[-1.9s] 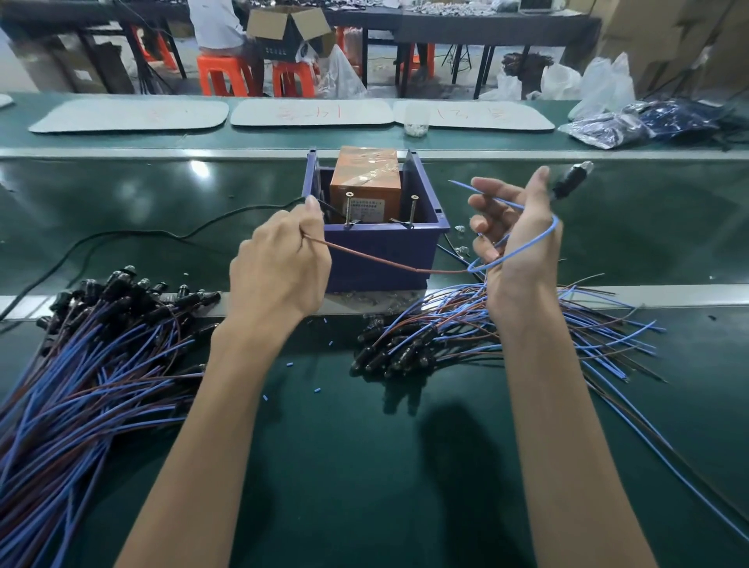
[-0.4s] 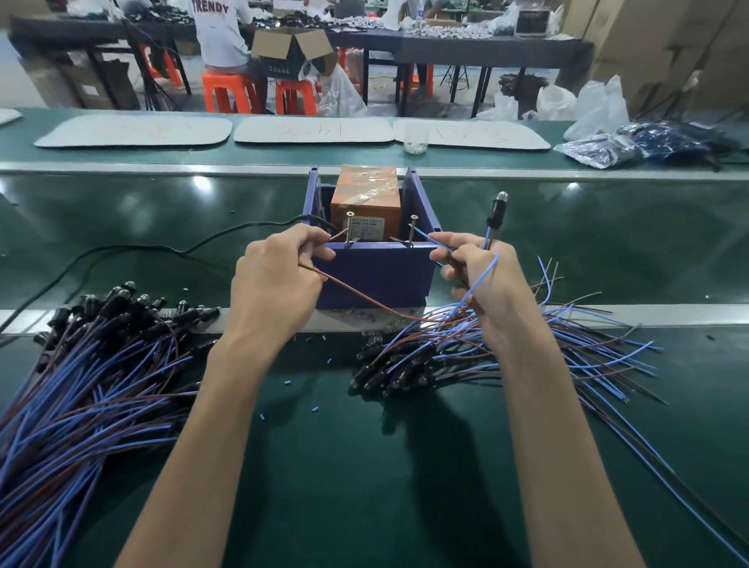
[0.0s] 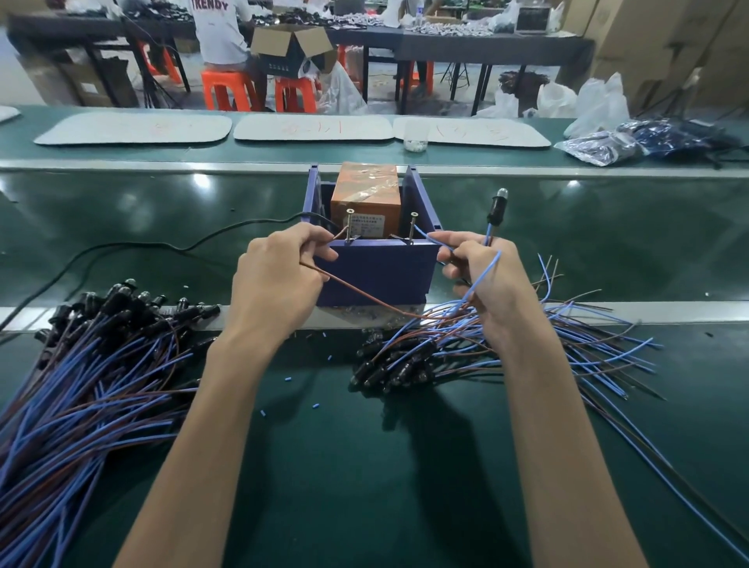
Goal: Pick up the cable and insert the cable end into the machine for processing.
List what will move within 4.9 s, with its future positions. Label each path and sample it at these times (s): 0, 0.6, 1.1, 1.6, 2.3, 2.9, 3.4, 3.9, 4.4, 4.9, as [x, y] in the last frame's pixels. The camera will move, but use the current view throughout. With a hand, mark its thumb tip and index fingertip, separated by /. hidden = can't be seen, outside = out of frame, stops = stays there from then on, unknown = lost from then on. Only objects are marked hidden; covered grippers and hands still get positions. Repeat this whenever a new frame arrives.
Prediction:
blue and brown cable with bulb socket: [451, 312] [456, 312] [455, 314] [433, 343] [464, 279] [497, 213] [417, 323] [400, 333] hidden hidden
blue and brown cable with bulb socket: hidden hidden hidden hidden hidden hidden [188, 380] [216, 364] [344, 311] [371, 274]
left hand: [306, 240]/[334, 238] [309, 249]/[338, 242] [310, 248]/[338, 242] [318, 296]/[341, 294] [275, 333]/[274, 319] [226, 404]/[230, 375] [251, 373]/[257, 355] [298, 343]/[300, 327] [380, 292]/[365, 276] [363, 297]/[360, 283]
right hand: [455, 255]/[427, 241] [459, 256]/[428, 242] [457, 253]/[427, 242] [442, 266]/[437, 246] unknown

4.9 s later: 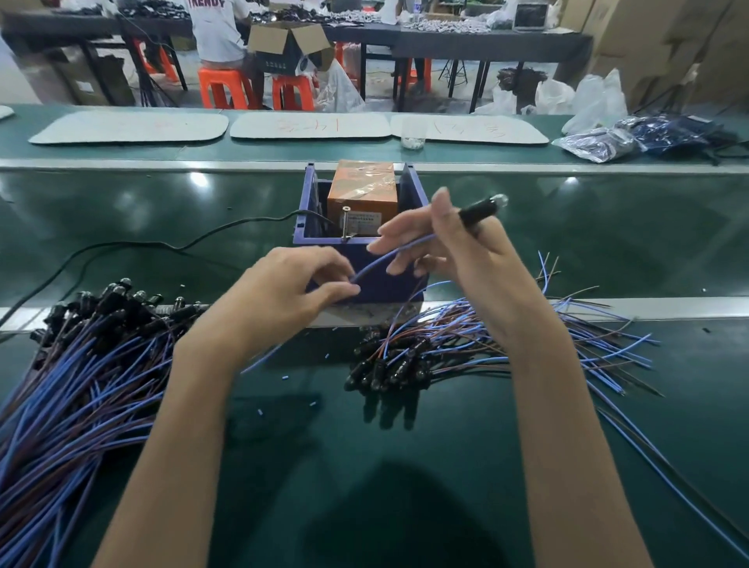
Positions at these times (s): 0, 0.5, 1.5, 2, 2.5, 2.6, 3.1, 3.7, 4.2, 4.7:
blue and brown cable with bulb socket: [365, 269] [381, 263] [422, 338] [416, 342] [415, 292] [420, 286] [447, 285] [428, 309] stops
left hand: [357, 292]/[355, 278] [335, 299]/[345, 303] [365, 271]/[375, 266] [380, 275]/[380, 259] [343, 187]/[330, 224] [327, 185]/[313, 235] [288, 200]/[305, 194] [298, 251]/[319, 226] [291, 268]/[323, 231] [293, 258]/[329, 231]
right hand: [432, 198]/[384, 237] [526, 153]/[442, 197] [385, 303]/[369, 264] [374, 279]/[365, 267] [399, 237]/[428, 239] [430, 198]/[466, 234] [505, 178]/[453, 193] [453, 251]/[425, 233] [454, 252]/[424, 239] [453, 251]/[426, 239]

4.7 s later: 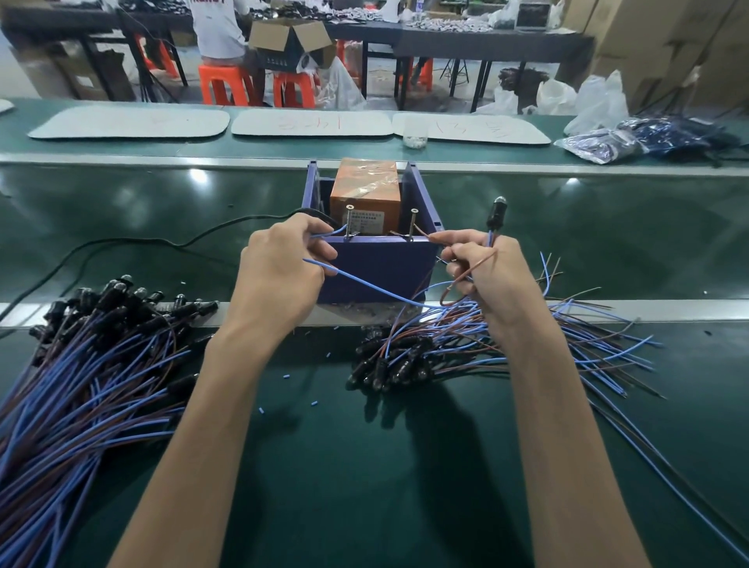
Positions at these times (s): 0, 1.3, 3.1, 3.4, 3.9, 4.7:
blue and brown cable with bulb socket: [433, 307] [431, 311] [404, 279] [402, 297] [451, 196] [453, 314]
left hand: [295, 257]/[332, 231] [298, 267]/[332, 237] [353, 314]/[330, 309] [381, 320]/[340, 313] [346, 337]/[315, 318] [223, 360]/[218, 331]
right hand: [456, 251]/[429, 239] [458, 256]/[428, 247] [488, 191]/[460, 214] [490, 196]/[462, 219] [587, 163]/[547, 162] [416, 335]/[413, 337]

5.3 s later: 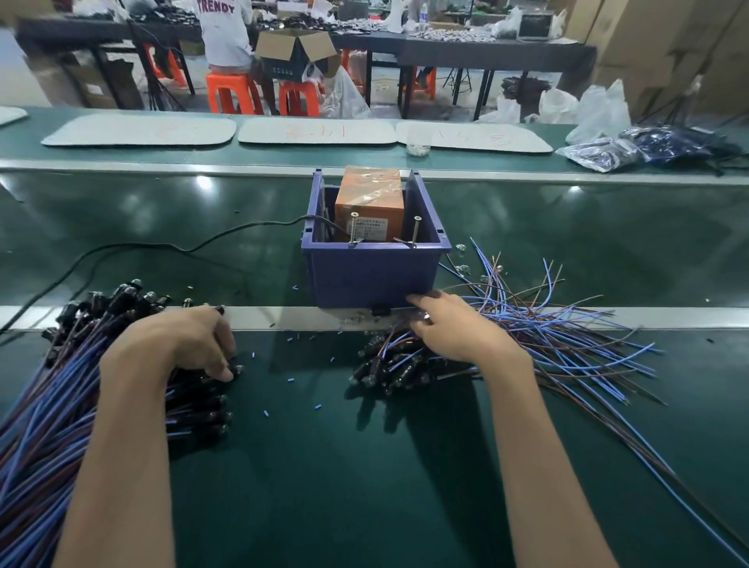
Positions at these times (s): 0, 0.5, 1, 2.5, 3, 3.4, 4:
blue and brown cable with bulb socket: [439, 314] [411, 337] [421, 340] hidden hidden hidden hidden
blue and brown cable with bulb socket: [193, 377] [184, 381] [191, 372] [365, 287] [397, 278] [411, 290] [398, 325]
left hand: [223, 385]/[228, 359] [240, 366]/[246, 346] [267, 341]/[273, 324] [343, 320]/[331, 328] [340, 285]/[317, 311] [357, 292]/[335, 305] [371, 298]/[363, 301]
right hand: [413, 317]/[404, 293] [417, 330]/[409, 338] [424, 332]/[408, 337] [478, 182]/[418, 274] [522, 158]/[476, 239] [489, 175]/[486, 231] [375, 297]/[375, 297]

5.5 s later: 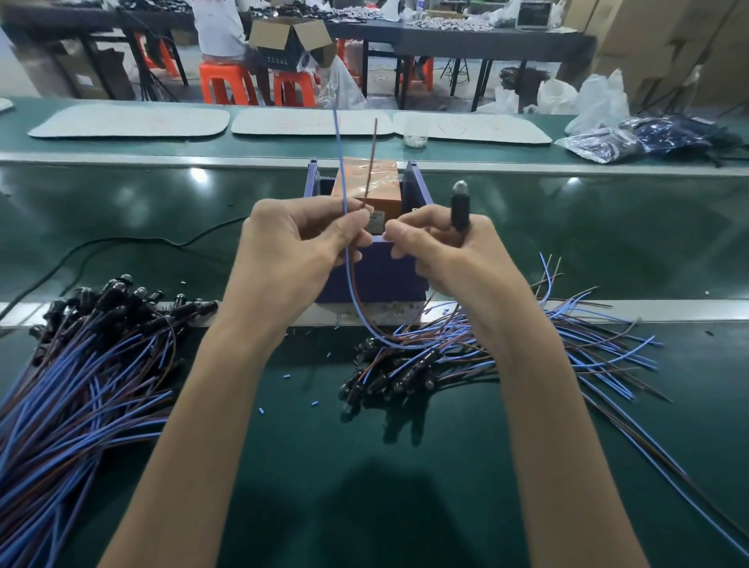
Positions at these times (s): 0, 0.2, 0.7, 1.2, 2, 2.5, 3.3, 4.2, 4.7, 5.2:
blue and brown cable with bulb socket: [392, 343] [402, 355] [421, 372] [406, 340] [427, 308] [425, 320] [419, 331] [419, 332] [413, 339] [464, 235]
left hand: [366, 214]/[374, 208] [388, 238]/[394, 234] [408, 264]/[423, 254] [344, 217]/[330, 152] [286, 238]/[316, 218] [282, 241]/[310, 221] [303, 247]/[329, 226] [299, 245]/[328, 231] [306, 253]/[334, 251] [260, 337]/[252, 320]
right hand: [387, 227]/[386, 236] [393, 226]/[393, 239] [393, 240]/[395, 257] [441, 224]/[434, 220] [475, 230]/[456, 221] [461, 244]/[436, 228] [458, 246]/[433, 230] [454, 251]/[432, 237] [473, 224]/[449, 233] [549, 172]/[517, 203]

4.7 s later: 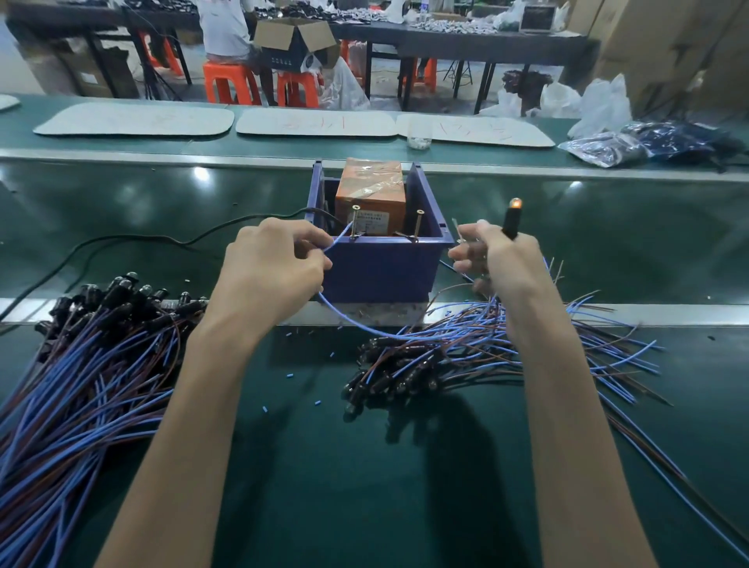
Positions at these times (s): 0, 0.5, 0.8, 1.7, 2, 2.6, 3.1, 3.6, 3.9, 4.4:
blue and brown cable with bulb socket: [415, 338] [468, 236] [602, 158] [448, 303] [464, 284] hidden hidden hidden hidden hidden
blue and brown cable with bulb socket: hidden hidden hidden hidden [171, 376] [256, 335] [345, 276] [379, 289] [389, 314] [419, 390]
left hand: [310, 251]/[338, 250] [263, 335]/[255, 318] [227, 368]/[221, 345] [214, 374]/[222, 352] [236, 350]/[247, 328] [371, 267]/[361, 232] [409, 237]/[380, 297] [322, 235]/[290, 237] [302, 245]/[290, 210] [387, 315]/[399, 310]
right hand: [477, 225]/[452, 233] [554, 174]/[522, 204] [587, 155]/[595, 114] [446, 315]/[432, 290] [465, 289]/[444, 286] [357, 332]/[342, 281] [387, 218]/[379, 233] [437, 194]/[431, 252] [406, 224]/[403, 264] [398, 267]/[398, 286]

